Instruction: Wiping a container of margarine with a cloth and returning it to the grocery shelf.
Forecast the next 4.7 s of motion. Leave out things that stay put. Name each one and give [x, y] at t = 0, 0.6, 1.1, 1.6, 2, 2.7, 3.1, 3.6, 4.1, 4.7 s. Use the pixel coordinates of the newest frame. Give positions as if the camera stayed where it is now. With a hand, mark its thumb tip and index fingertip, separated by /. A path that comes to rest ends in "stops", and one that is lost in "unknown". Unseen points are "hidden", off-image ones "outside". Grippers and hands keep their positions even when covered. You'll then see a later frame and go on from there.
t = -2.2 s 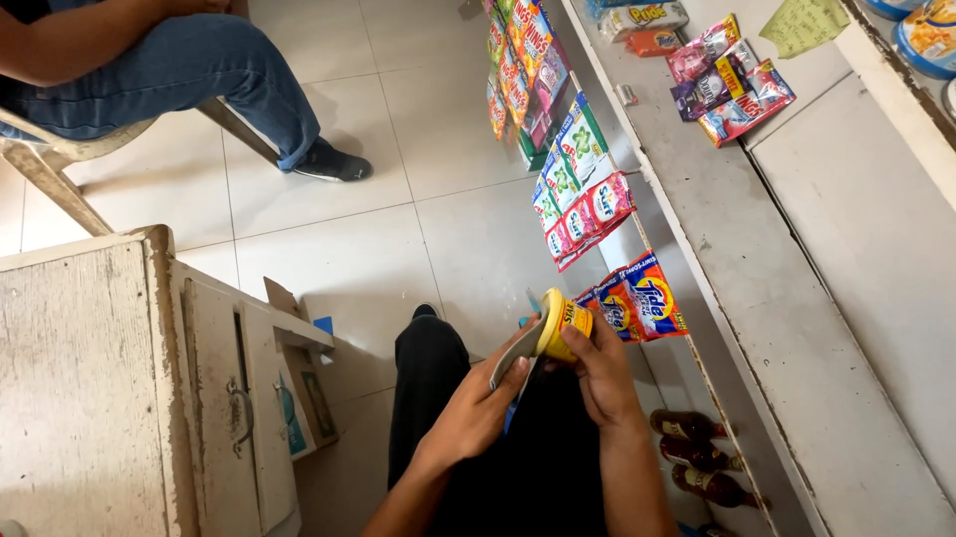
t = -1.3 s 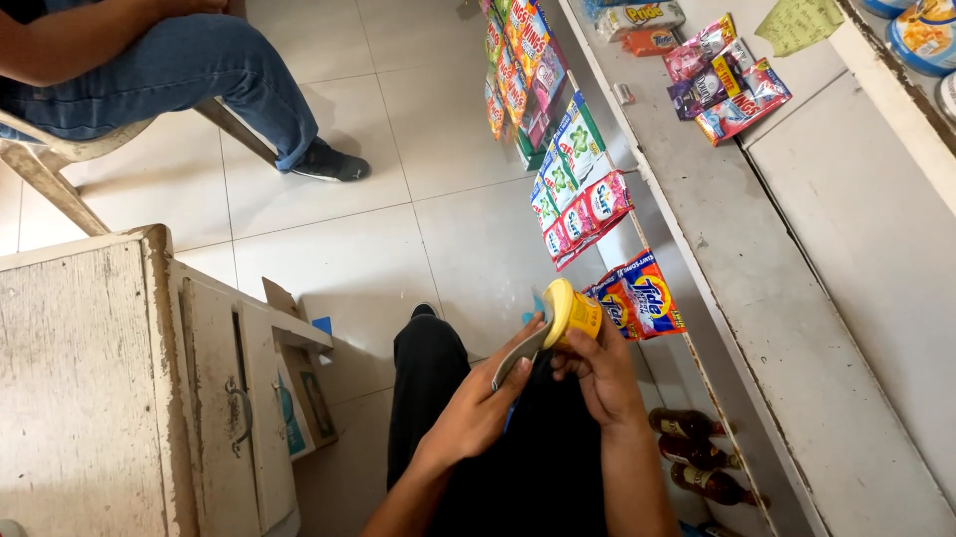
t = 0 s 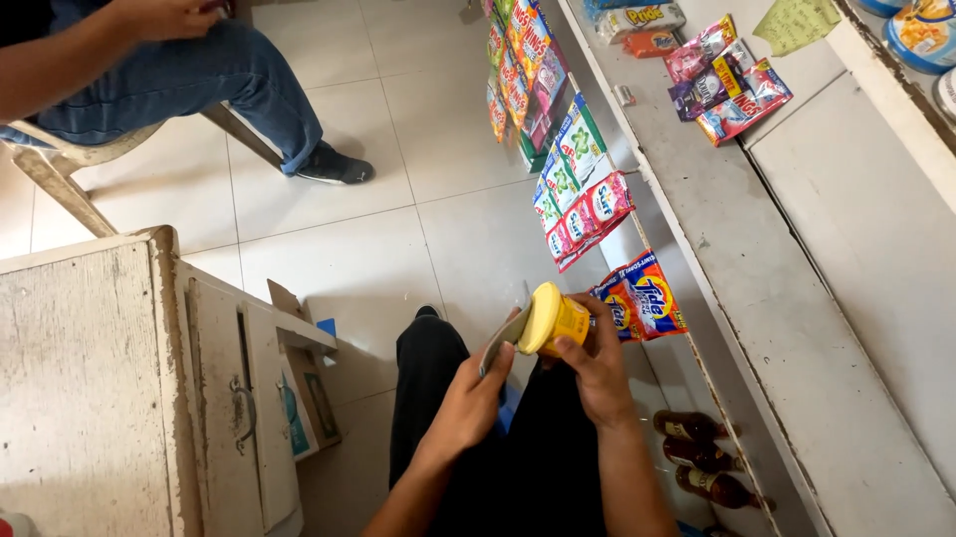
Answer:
yellow margarine tub: [554, 322] [564, 321] [571, 317] [563, 333] [608, 288] [647, 286] [639, 356] [550, 388] [408, 460] [558, 407]
grey and blue cloth: [505, 336] [514, 343] [524, 334] [528, 323] [577, 279] [627, 246] [616, 328] [486, 402] [314, 509] [480, 474]
left hand: [507, 349]/[514, 346] [516, 359]/[527, 327] [523, 359]/[541, 325] [534, 346]/[548, 314] [582, 292]/[588, 285] [630, 254]/[642, 237] [621, 359]/[638, 312] [490, 430]/[505, 376] [322, 521]/[345, 459] [495, 500]/[528, 428]
right hand: [561, 342]/[572, 299] [544, 358]/[587, 309] [547, 359]/[581, 294] [554, 363]/[563, 312] [607, 315]/[619, 272] [616, 314]/[655, 263] [603, 387]/[649, 321] [532, 429]/[566, 355] [374, 525]/[406, 419] [510, 448]/[564, 376]

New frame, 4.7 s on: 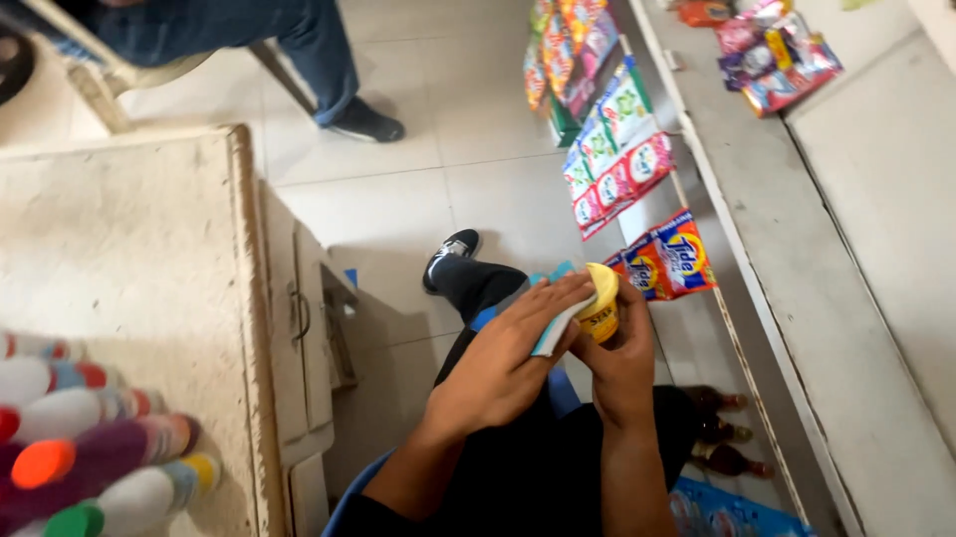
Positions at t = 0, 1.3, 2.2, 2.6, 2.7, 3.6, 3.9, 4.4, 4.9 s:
yellow margarine tub: [599, 303] [695, 377] [679, 376] [692, 380] [694, 379] [714, 378] [682, 375] [695, 381] [694, 377]
grey and blue cloth: [560, 313] [700, 349] [682, 347] [692, 355] [693, 356] [674, 352] [672, 336] [704, 353] [706, 343]
left hand: [576, 326]/[597, 282] [679, 386]/[720, 347] [690, 374]/[701, 335] [700, 382]/[717, 354] [700, 380]/[718, 355] [695, 369]/[701, 346] [685, 353]/[692, 328] [687, 387]/[710, 337] [696, 374]/[700, 336]
right hand: [558, 335]/[603, 281] [660, 394]/[710, 357] [634, 390]/[692, 349] [642, 386]/[703, 355] [646, 386]/[705, 357] [766, 391]/[720, 365] [694, 380]/[702, 347] [643, 387]/[702, 348] [640, 389]/[717, 346]

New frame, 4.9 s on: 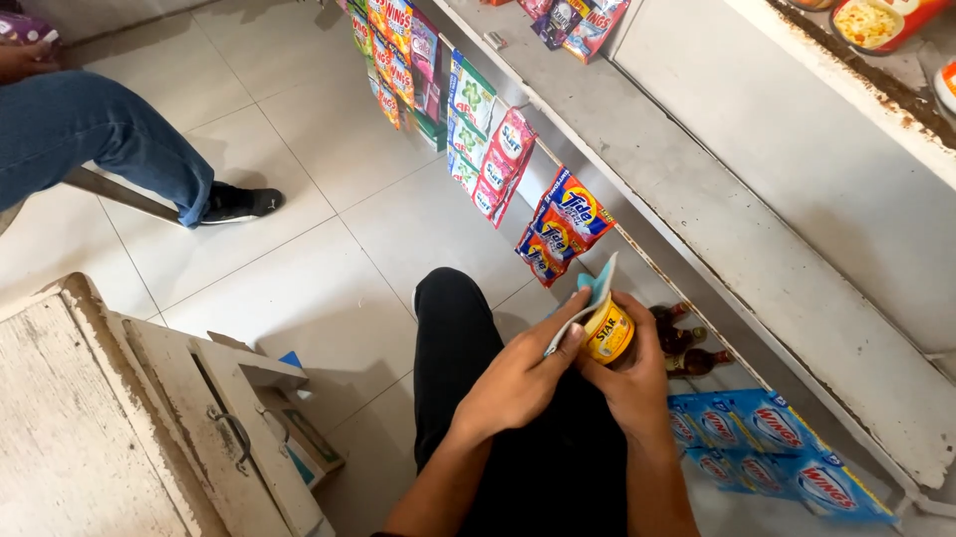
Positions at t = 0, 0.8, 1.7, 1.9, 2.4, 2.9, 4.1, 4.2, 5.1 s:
left hand: [585, 336]/[587, 296] [610, 367]/[606, 292] [581, 325]/[595, 302] [583, 327]/[595, 301] [602, 339]/[595, 298] [593, 331]/[599, 295] [595, 338]/[607, 299] stops
right hand: [567, 361]/[618, 295] [575, 356]/[623, 299] [561, 360]/[612, 298] [561, 358]/[613, 297] [575, 357]/[616, 296] [571, 354]/[620, 298] [605, 345]/[616, 317] [613, 342]/[615, 322] [614, 332]/[621, 303]

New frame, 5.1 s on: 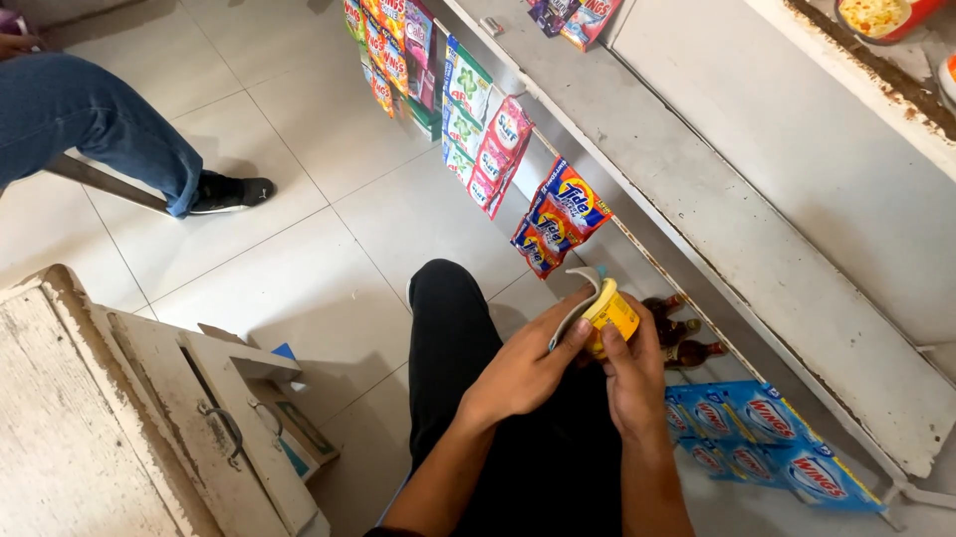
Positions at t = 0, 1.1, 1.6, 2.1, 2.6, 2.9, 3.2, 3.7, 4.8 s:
yellow margarine tub: [611, 319] [613, 326] [613, 319] [612, 332] [611, 324] [608, 321] [608, 320] [604, 321] [613, 343]
right hand: [606, 323]/[613, 294] [630, 330]/[614, 299] [582, 351]/[612, 304] [628, 333]/[598, 327] [616, 325]/[614, 294] [576, 345]/[607, 295] [578, 344]/[605, 295] [575, 343]/[596, 300] [635, 340]/[614, 309]

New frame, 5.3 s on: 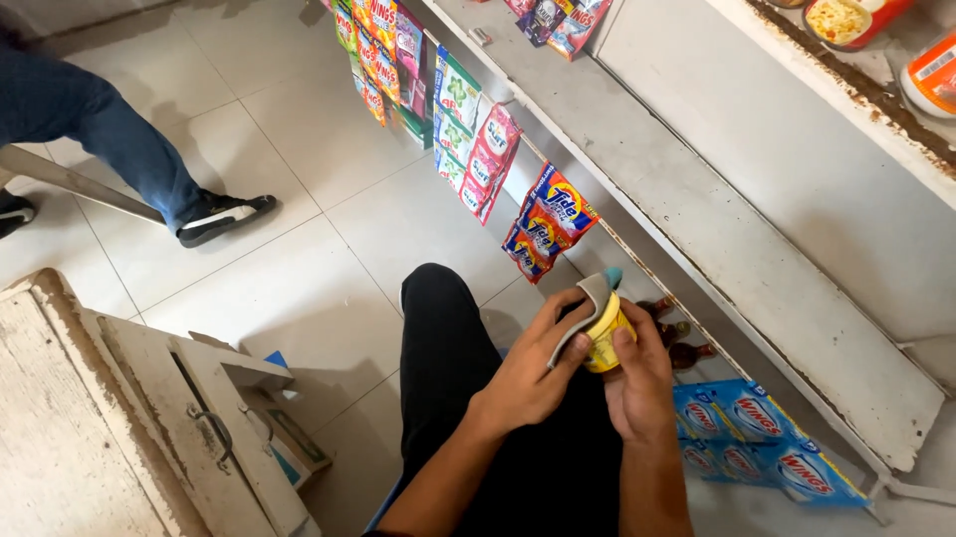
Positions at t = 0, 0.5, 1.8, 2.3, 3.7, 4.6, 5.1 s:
yellow margarine tub: [606, 336] [618, 329] [626, 352] [617, 333] [632, 329] [625, 328] [662, 324]
grey and blue cloth: [589, 306] [592, 306] [611, 328] [594, 306] [601, 314] [596, 310] [564, 305]
left hand: [585, 341]/[602, 307] [589, 343]/[602, 307] [593, 381]/[614, 325] [593, 349]/[598, 312] [600, 353]/[621, 321] [597, 331]/[604, 352] [573, 314]/[572, 295]
right hand: [624, 334]/[615, 305] [595, 355]/[618, 303] [643, 350]/[602, 325] [603, 357]/[613, 308] [610, 345]/[633, 301] [584, 352]/[634, 295] [666, 340]/[680, 304]

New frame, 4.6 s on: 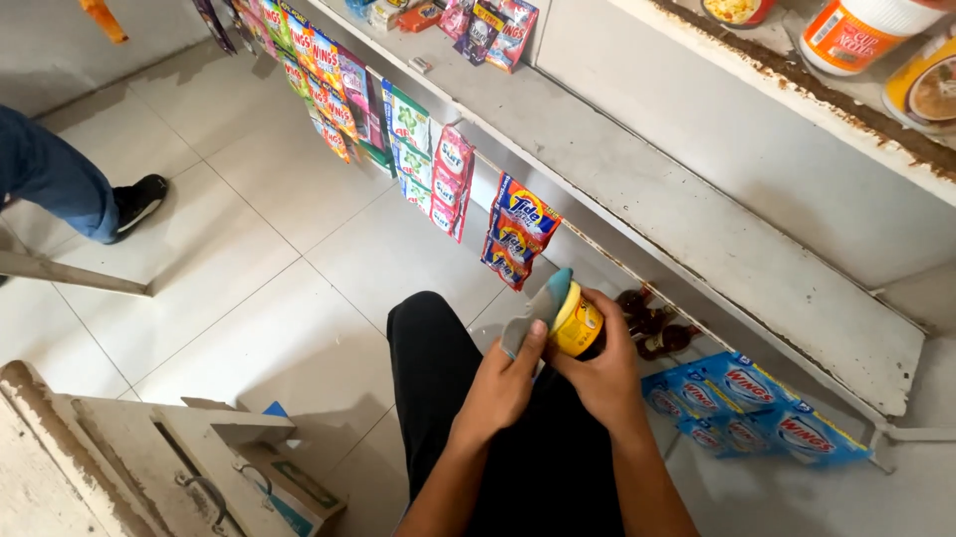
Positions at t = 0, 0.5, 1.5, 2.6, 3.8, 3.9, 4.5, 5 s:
yellow margarine tub: [577, 322] [612, 312] [587, 322] [582, 325] [585, 322] [584, 321] [579, 314] [457, 304]
grey and blue cloth: [539, 310] [512, 310] [554, 300] [549, 310] [544, 306] [545, 306] [516, 299] [396, 313]
left hand: [542, 331]/[554, 350] [519, 318]/[521, 299] [551, 328]/[566, 316] [545, 311]/[541, 367] [543, 311]/[536, 363] [543, 313]/[535, 367] [511, 302]/[521, 343] [398, 322]/[420, 369]
right hand: [542, 352]/[579, 289] [616, 327]/[627, 290] [556, 353]/[581, 305] [560, 345]/[584, 305] [565, 339]/[587, 301] [563, 340]/[587, 300] [564, 334]/[591, 298] [433, 341]/[460, 278]

